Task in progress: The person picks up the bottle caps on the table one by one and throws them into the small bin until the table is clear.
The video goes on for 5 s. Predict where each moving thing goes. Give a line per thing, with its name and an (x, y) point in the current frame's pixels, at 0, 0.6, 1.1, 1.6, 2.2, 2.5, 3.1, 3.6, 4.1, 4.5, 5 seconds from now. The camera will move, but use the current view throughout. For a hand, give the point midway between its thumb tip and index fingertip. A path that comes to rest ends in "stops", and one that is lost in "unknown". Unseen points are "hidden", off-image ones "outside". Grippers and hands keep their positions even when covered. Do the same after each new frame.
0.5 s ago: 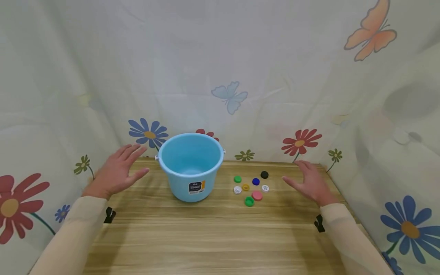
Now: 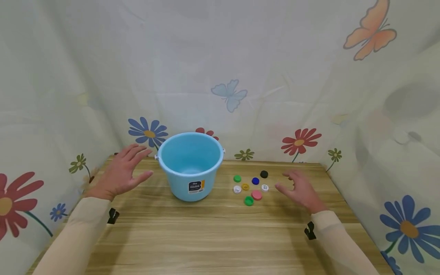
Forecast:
left hand: (149, 163) (157, 164) (163, 165) (167, 167) (171, 170) (172, 171) (173, 174) (173, 177) (174, 177) (175, 177) (173, 180)
right hand: (273, 179) (261, 189) (255, 192) (251, 193) (247, 195) (246, 196) (244, 197) (244, 198) (244, 200) stops

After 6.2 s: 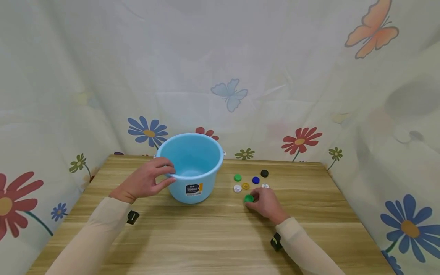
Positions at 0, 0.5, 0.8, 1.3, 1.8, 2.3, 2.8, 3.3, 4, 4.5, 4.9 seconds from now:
green bottle cap: (249, 199) (250, 195) (250, 192) (249, 184) (250, 180) (248, 177) (248, 175) (247, 173) (246, 169) (242, 167) (235, 163)
right hand: (242, 199) (243, 195) (243, 192) (243, 184) (243, 181) (242, 178) (242, 175) (241, 173) (239, 170) (235, 168) (229, 165)

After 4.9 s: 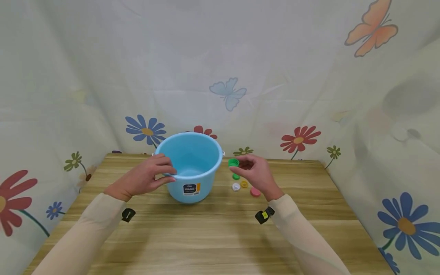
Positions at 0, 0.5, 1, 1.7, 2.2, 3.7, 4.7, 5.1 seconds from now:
green bottle cap: (234, 163) (226, 159) (221, 153) (220, 150) (217, 149) (211, 146) (208, 144) hidden
right hand: (227, 164) (220, 161) (216, 154) (214, 152) (212, 151) (206, 148) stops

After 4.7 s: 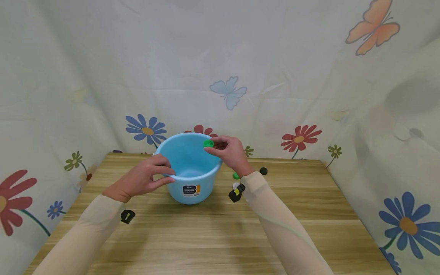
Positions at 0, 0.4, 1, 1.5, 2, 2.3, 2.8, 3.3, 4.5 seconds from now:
right hand: (204, 145) (206, 145) (222, 146) (233, 155) (240, 165) (247, 171) (252, 179) (252, 184) (250, 188)

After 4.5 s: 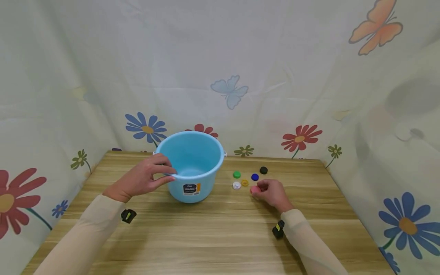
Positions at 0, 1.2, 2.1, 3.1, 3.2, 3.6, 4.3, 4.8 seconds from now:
pink bottle cap: (256, 189) (256, 187) (257, 180) (250, 170) (249, 168) (245, 165) (238, 161) (230, 157)
right hand: (250, 187) (250, 186) (250, 178) (244, 169) (242, 168) (239, 164) (231, 160) (224, 156)

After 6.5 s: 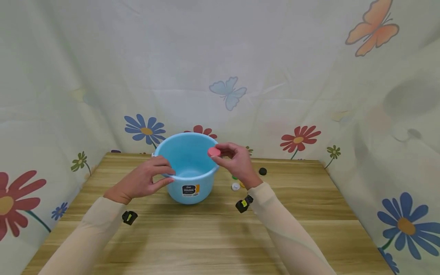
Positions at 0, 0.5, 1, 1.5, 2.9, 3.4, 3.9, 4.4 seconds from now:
pink bottle cap: (214, 152) (212, 151) (210, 151) (209, 151) (207, 146) (188, 178) stops
right hand: (210, 151) (208, 151) (206, 150) (205, 150) (203, 146) (208, 148) (218, 151) (230, 157)

